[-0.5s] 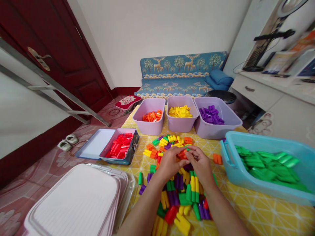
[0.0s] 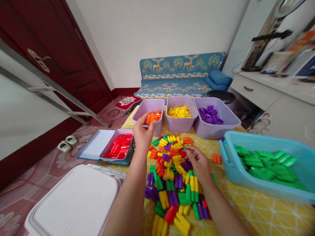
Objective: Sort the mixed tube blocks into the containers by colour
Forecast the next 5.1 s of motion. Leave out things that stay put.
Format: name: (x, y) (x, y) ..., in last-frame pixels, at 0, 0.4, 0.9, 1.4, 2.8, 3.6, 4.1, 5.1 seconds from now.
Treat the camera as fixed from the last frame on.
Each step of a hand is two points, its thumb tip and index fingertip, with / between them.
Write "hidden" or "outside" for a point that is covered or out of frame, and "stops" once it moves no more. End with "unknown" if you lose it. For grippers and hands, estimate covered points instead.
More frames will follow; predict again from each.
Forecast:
red tube block: (183, 153) (183, 153) (183, 153) (181, 156) (129, 136) hidden hidden hidden
bunch of yellow tube blocks: hidden hidden hidden hidden (178, 161) (177, 160) (175, 164) (178, 155)
left hand: (156, 122)/(151, 115) (165, 137)/(165, 131) (172, 158)/(176, 146) (175, 150)/(174, 154) (146, 141)/(149, 137) (168, 161)/(173, 149) (175, 159)/(177, 146) (173, 163)/(177, 155)
right hand: (188, 151)/(186, 148) (192, 150)/(189, 148) (186, 156)/(185, 148) (185, 160)/(182, 154) (186, 154)/(184, 151) (184, 162)/(182, 154) (179, 160)/(175, 153) (185, 154)/(186, 151)

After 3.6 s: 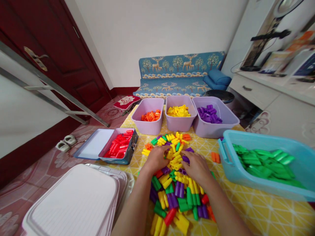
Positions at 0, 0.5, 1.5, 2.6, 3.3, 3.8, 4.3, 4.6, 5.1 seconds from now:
bunch of yellow tube blocks: (176, 159) (174, 163) (177, 154) (168, 146) hidden hidden hidden hidden hidden
bunch of green tube blocks: hidden hidden hidden hidden hidden hidden (164, 138) (163, 141) (174, 146)
left hand: (167, 161)/(172, 148) (174, 158)/(177, 145) (172, 162)/(176, 154) (163, 143)/(165, 146) (164, 149)/(165, 139) (165, 146)/(164, 152) (164, 150)/(163, 137) (163, 151)/(163, 136) (171, 152)/(174, 142)
right hand: (183, 161)/(181, 153) (179, 159)/(174, 152) (184, 153)/(185, 150) (174, 146)/(174, 138) (184, 152)/(176, 146) (175, 144)/(175, 142) (168, 142)/(164, 136) (166, 148)/(162, 140) (174, 150)/(172, 141)

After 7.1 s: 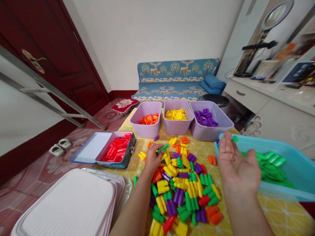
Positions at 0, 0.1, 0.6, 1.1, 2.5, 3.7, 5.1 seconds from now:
green tube block: (183, 170) (183, 170) (178, 163) (230, 138) hidden hidden hidden
yellow tube block: hidden hidden hidden (186, 159) (181, 155) hidden hidden
left hand: (162, 151)/(164, 147) (161, 150)/(164, 147) (161, 151)/(164, 144) (163, 149)/(165, 146) (162, 150)/(162, 147) (162, 151)/(163, 148) (163, 148)/(160, 141)
right hand: (251, 148)/(240, 141) (247, 146)/(232, 138) (182, 168)/(172, 159) (237, 144)/(224, 136) (179, 157)/(178, 152) (176, 156)/(173, 147) (175, 152)/(173, 152)

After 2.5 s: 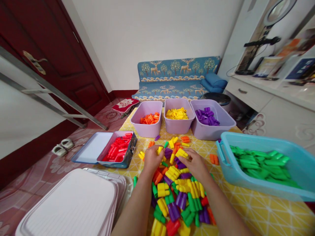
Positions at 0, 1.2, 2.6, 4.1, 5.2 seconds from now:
yellow tube block: (173, 141) (173, 141) (173, 141) (172, 143) (176, 146)
left hand: (163, 149)/(163, 147) (163, 150)/(164, 147) (164, 147)/(161, 140) (170, 146)/(176, 142) (164, 145)/(165, 140)
right hand: (180, 156)/(179, 151) (178, 155)/(174, 146) (177, 151)/(174, 151) (178, 152)/(177, 150) (178, 151)/(178, 146)

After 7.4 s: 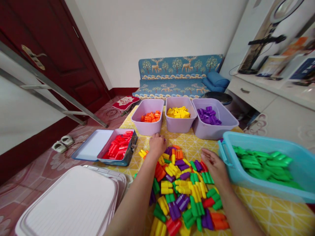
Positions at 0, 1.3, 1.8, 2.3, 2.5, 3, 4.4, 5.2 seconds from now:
orange tube block: (178, 153) (179, 152) (174, 151) (158, 121) (153, 117) hidden hidden hidden
bunch of purple tube blocks: hidden hidden (172, 156) (172, 156) (172, 156) (174, 155) (214, 113) hidden
left hand: (166, 142)/(165, 139) (180, 157)/(178, 154) (172, 150)/(175, 148) (156, 123)/(155, 120) (150, 117)/(150, 111) (170, 158)/(174, 149) (173, 151)/(174, 150) (174, 151)/(177, 150)
right hand: (202, 155)/(201, 149) (180, 153)/(181, 150) (178, 156)/(178, 150) (181, 152)/(179, 149) (181, 152)/(179, 149) (178, 158)/(175, 150) (219, 110)/(214, 111) (198, 221)/(208, 186)

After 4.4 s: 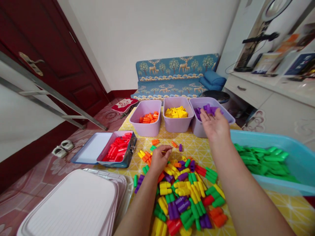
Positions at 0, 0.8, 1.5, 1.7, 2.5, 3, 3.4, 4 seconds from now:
pile of mixed tube blocks: (179, 188) (178, 190) (175, 189) (176, 179) (178, 176) stops
red tube block: hidden hidden hidden hidden hidden hidden (165, 156) (173, 154)
left hand: (171, 151)/(173, 149) (172, 150)/(175, 149) (177, 234)/(162, 190) (178, 208)/(166, 175) (172, 158)/(172, 148) (173, 158)/(172, 149) (169, 155)/(171, 152) (175, 158)/(173, 151)
right hand: (214, 108)/(209, 109) (198, 218)/(207, 183) (197, 210)/(205, 176) (195, 192)/(199, 168) (188, 148)/(185, 151) (183, 156)/(183, 151) (188, 147)/(186, 145) (181, 151)/(179, 148)

